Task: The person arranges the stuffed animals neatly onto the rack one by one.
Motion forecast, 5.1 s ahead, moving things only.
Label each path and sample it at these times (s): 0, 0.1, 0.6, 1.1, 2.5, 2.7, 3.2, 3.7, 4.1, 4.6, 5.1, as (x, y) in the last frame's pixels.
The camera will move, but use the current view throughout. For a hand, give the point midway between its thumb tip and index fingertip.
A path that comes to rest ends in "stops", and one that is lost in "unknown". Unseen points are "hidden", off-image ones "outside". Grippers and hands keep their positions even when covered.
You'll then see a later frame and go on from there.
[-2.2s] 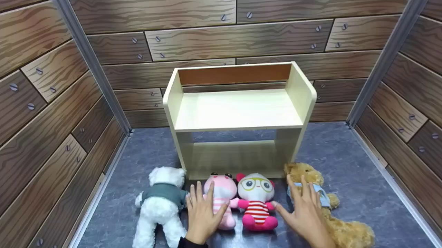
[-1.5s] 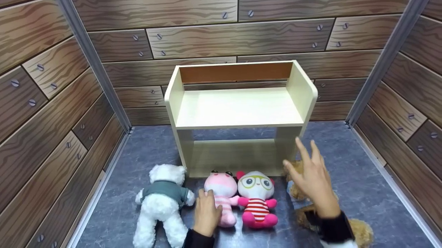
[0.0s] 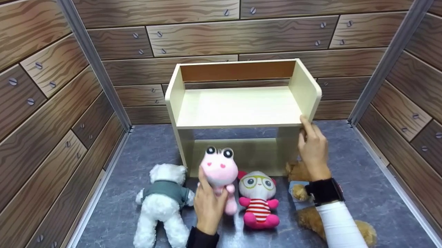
pink frog-eyed plush toy: (220, 179) (218, 170) (209, 131) (212, 113) (217, 86) (217, 83) (212, 78) (210, 75) stops
left hand: (220, 179) (218, 172) (211, 136) (213, 117) (231, 104) (232, 100) (227, 94) (224, 92) (222, 95) (224, 92) (235, 95)

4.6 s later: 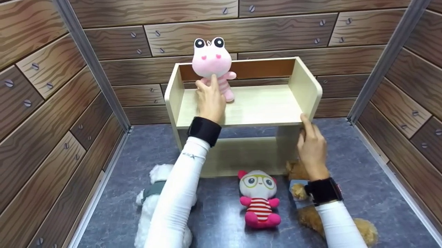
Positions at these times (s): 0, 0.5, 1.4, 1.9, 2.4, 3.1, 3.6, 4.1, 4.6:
pink frog-eyed plush toy: (213, 72) (210, 72) (209, 72) (210, 72) (209, 72) (209, 72) (204, 72) (196, 73) (195, 73)
left hand: (224, 91) (235, 94) (230, 96) (230, 97) (231, 94) (231, 91) (226, 91) (218, 91) (216, 95)

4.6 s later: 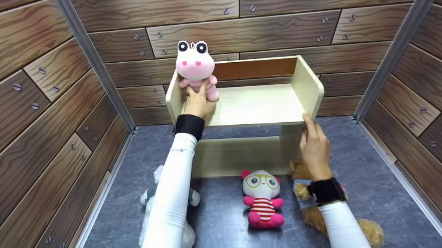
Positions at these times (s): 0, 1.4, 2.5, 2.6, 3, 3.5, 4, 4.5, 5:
left hand: (218, 95) (213, 114) (211, 118) (211, 118) (210, 119) (209, 120) (199, 119) (195, 119) (193, 120)
right hand: (308, 127) (308, 127) (308, 127) (308, 127) (308, 127) (308, 127) (309, 127) (308, 128) (285, 158)

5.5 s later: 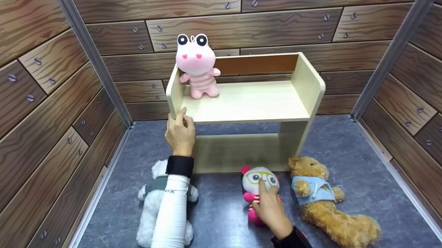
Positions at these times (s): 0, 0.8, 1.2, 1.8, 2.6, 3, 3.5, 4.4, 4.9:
panda plush with yellow glasses: (261, 193) (262, 187) (275, 161) (287, 115) (278, 89) (275, 83) (274, 82) (268, 70) (268, 69)
right hand: (263, 192) (273, 188) (285, 169) (287, 132) (271, 113) (269, 109) (266, 110) (258, 105) (258, 100)

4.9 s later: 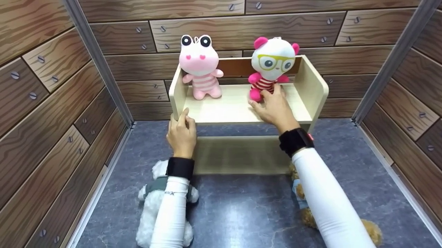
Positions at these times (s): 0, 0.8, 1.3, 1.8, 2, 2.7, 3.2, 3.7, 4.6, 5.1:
panda plush with yellow glasses: (271, 71) (268, 70) (269, 70) (268, 70) (268, 70) (268, 71) (274, 71) (283, 71) stops
right hand: (260, 102) (255, 100) (256, 100) (257, 100) (257, 100) (257, 99) (261, 97) (270, 96) (275, 99) (286, 112)

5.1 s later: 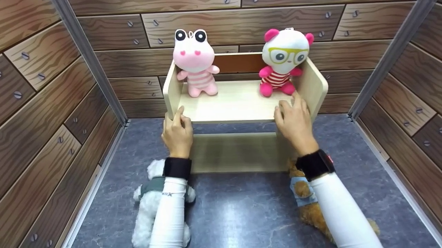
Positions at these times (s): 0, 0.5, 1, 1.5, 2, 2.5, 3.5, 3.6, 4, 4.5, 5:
left hand: (190, 115) (190, 115) (191, 115) (190, 115) (190, 115) (191, 115) (191, 115) (191, 116) (191, 118) (189, 132) (174, 176)
right hand: (284, 109) (286, 115) (284, 118) (291, 120) (299, 119) stops

